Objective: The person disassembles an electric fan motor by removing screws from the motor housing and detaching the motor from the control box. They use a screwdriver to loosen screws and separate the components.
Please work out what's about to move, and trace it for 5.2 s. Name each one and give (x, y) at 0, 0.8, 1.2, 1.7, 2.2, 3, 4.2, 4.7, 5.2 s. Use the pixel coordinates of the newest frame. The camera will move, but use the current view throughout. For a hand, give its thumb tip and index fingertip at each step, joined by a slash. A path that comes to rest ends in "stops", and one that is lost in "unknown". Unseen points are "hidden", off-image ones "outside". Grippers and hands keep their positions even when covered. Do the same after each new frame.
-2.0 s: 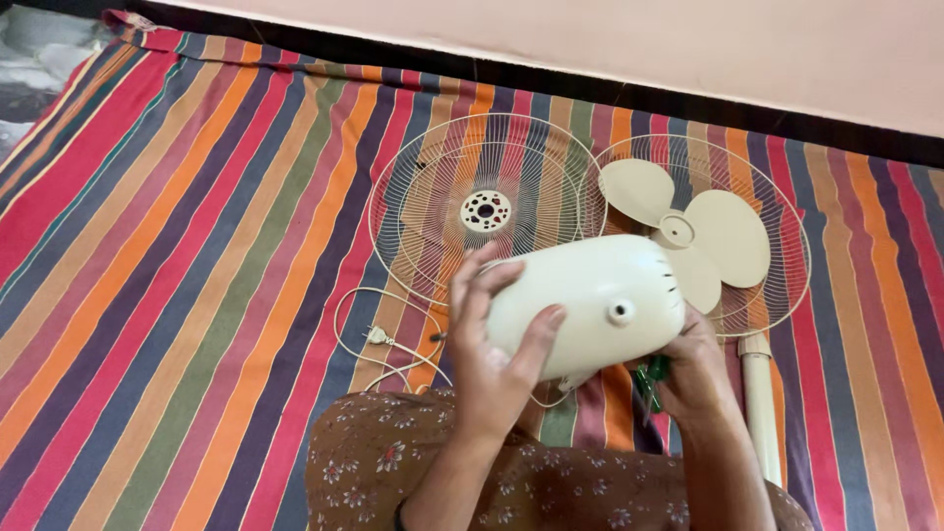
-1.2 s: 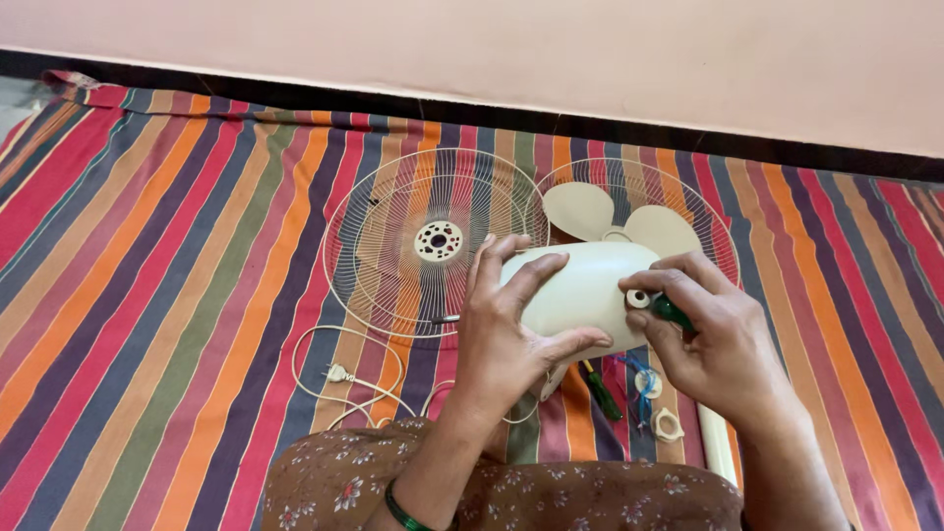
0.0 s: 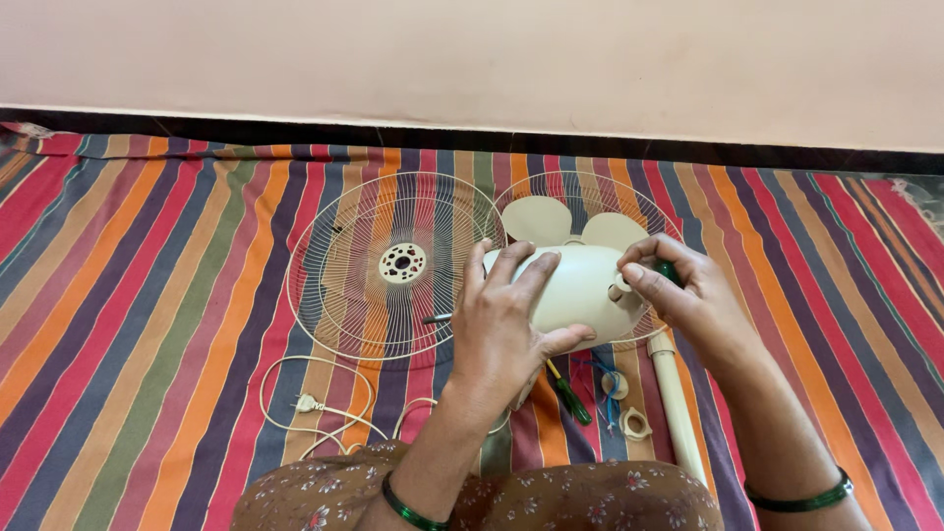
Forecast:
green-handled screwdriver with steel shaft: (668, 276) (660, 284) (660, 277) (665, 316) (674, 295) (654, 283) (677, 327) (668, 308) (659, 289)
right hand: (631, 271)/(623, 268) (630, 271)/(622, 247) (626, 268)/(619, 244) (627, 269)/(602, 237) (638, 277)/(627, 252) (613, 280)/(624, 267) (626, 265)/(614, 238) (625, 269)/(609, 238) (613, 288)/(623, 271)

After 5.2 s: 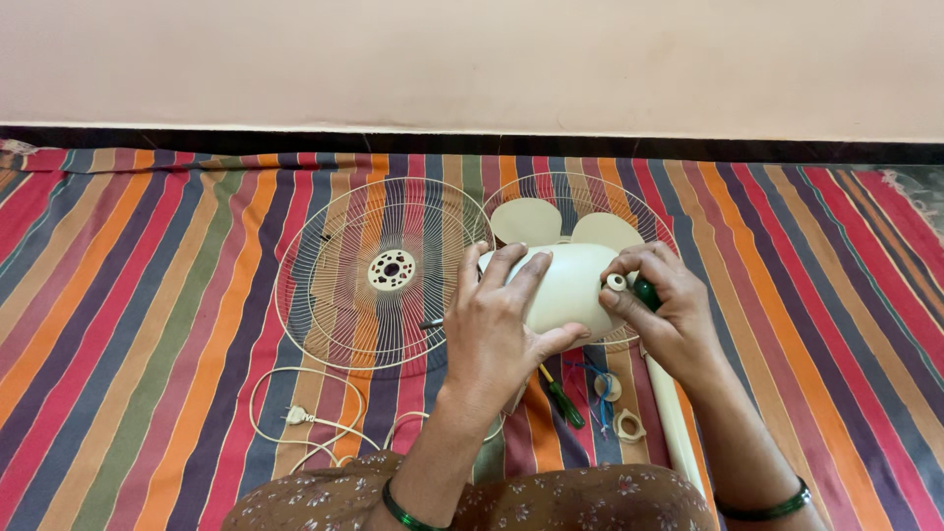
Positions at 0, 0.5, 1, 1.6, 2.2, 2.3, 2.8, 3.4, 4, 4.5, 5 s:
green-handled screwdriver with steel shaft: (647, 295) (661, 286) (671, 328) (670, 329) (673, 331) (671, 331) (666, 327) (663, 295) hidden hidden (654, 335)
right hand: (601, 294)/(611, 277) (618, 295)/(615, 264) (622, 278)/(603, 249) (623, 282)/(597, 254) (622, 278)/(596, 262) (623, 277)/(595, 262) (624, 282)/(607, 270) (623, 280)/(621, 273) (635, 296)/(624, 267) (627, 297)/(618, 269) (617, 308)/(620, 275)

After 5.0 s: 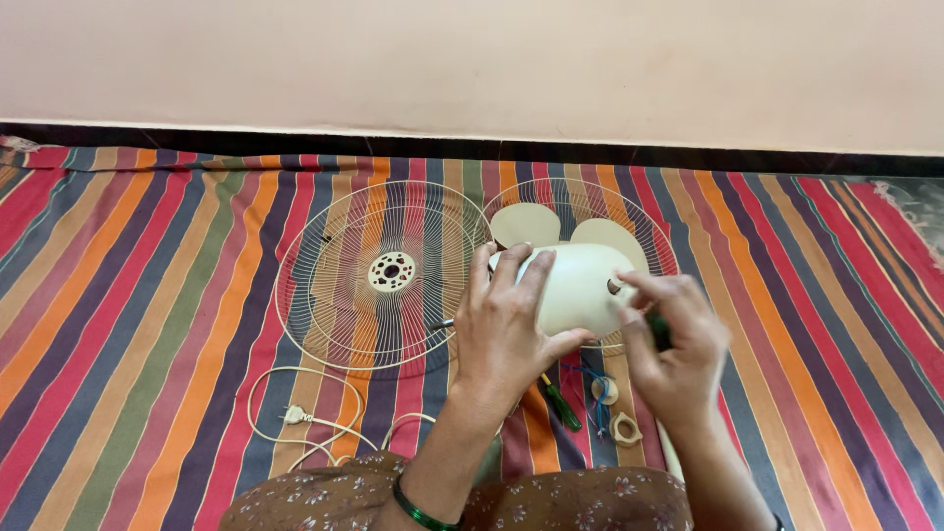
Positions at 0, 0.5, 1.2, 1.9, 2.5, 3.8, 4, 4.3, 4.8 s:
green-handled screwdriver with steel shaft: (659, 330) (655, 314) (649, 293) (655, 283) (656, 285) stops
left hand: (582, 341)/(544, 251) (562, 369)/(541, 240) (570, 375)/(522, 266) (541, 372)/(513, 355) (542, 371)/(518, 362) (545, 371)/(516, 366) stops
right hand: (623, 304)/(627, 271) (594, 290)/(559, 226) (547, 248)/(532, 242) (560, 236)/(546, 234) (562, 237)/(548, 235) (568, 234)/(551, 231) (569, 235)/(552, 231) (572, 235)/(556, 233) (562, 240)/(549, 239)

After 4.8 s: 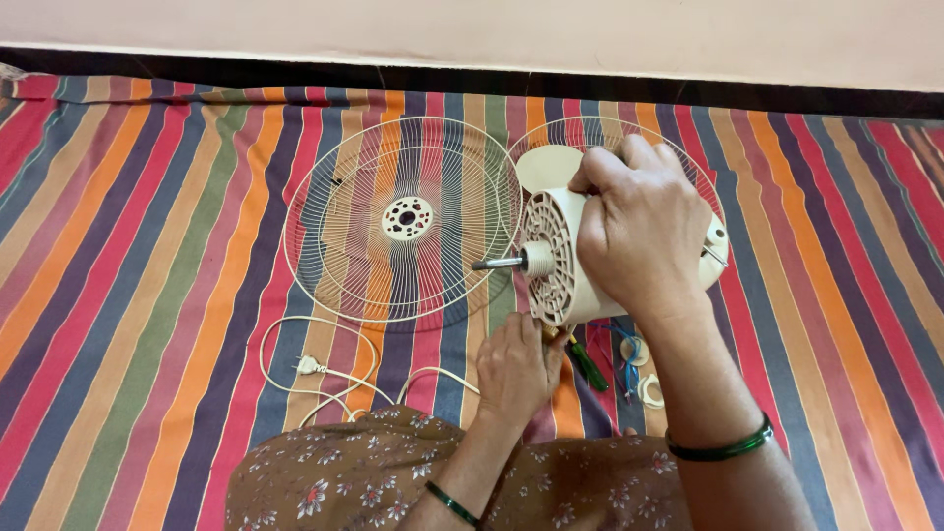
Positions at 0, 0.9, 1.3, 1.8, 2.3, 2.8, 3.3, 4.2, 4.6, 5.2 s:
green-handled screwdriver with steel shaft: (710, 251) (712, 252) (714, 261) (712, 257) (718, 261) (721, 267) (720, 266) (716, 272) stops
right hand: (600, 193)/(584, 192) (608, 189)/(589, 186) (613, 192)/(593, 189) (610, 190)/(591, 187) (619, 190)/(599, 185) (623, 188)/(602, 187) stops

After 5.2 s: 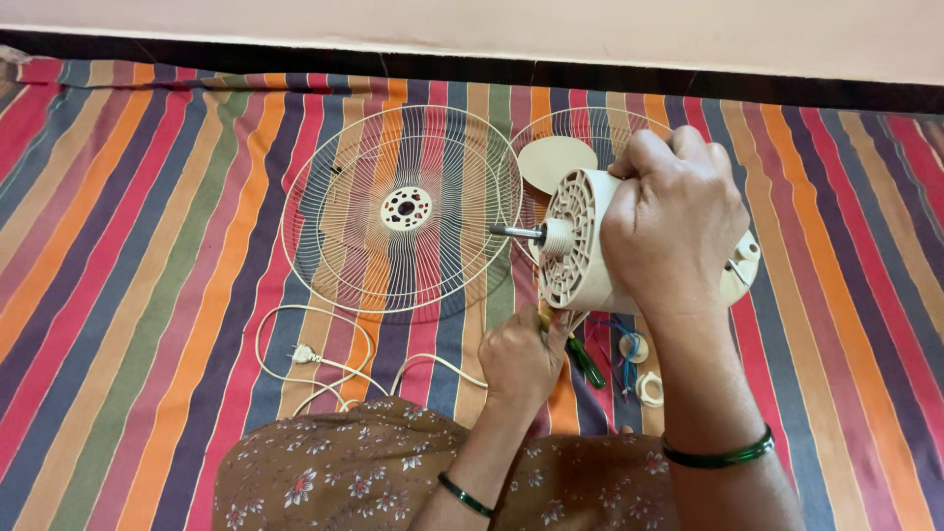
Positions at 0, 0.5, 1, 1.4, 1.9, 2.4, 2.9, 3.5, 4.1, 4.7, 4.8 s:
left hand: (561, 319)/(535, 324) (579, 340)/(534, 320) (576, 330)/(536, 324) (570, 338)/(537, 319) (566, 337)/(535, 326) (565, 340)/(534, 316) (570, 345)/(535, 314) (558, 331)/(533, 324) (561, 339)/(533, 319) (566, 340)/(549, 320) (569, 344)/(558, 322)
right hand: (640, 178)/(623, 178) (635, 180)/(614, 176) (631, 182)/(610, 178) (625, 189)/(606, 184) (634, 187)/(611, 183) (626, 186)/(606, 183) stops

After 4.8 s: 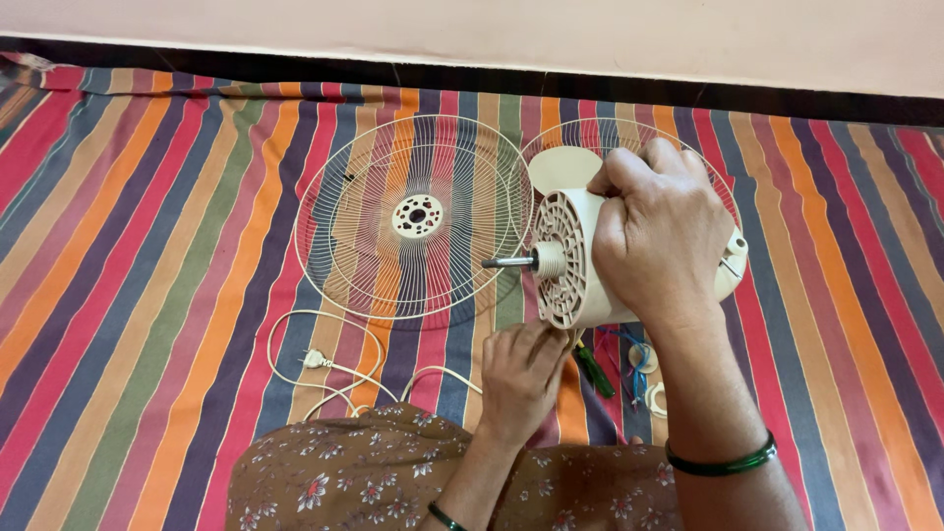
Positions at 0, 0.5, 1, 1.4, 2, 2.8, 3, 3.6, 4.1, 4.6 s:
left hand: (572, 350)/(561, 328) (570, 344)/(560, 327) (566, 346)/(558, 327) (569, 346)/(552, 328) (562, 350)/(546, 324) (564, 347)/(543, 324) (562, 348)/(542, 324) (571, 347)/(540, 339) (572, 347)/(541, 341) (570, 373)/(529, 334)

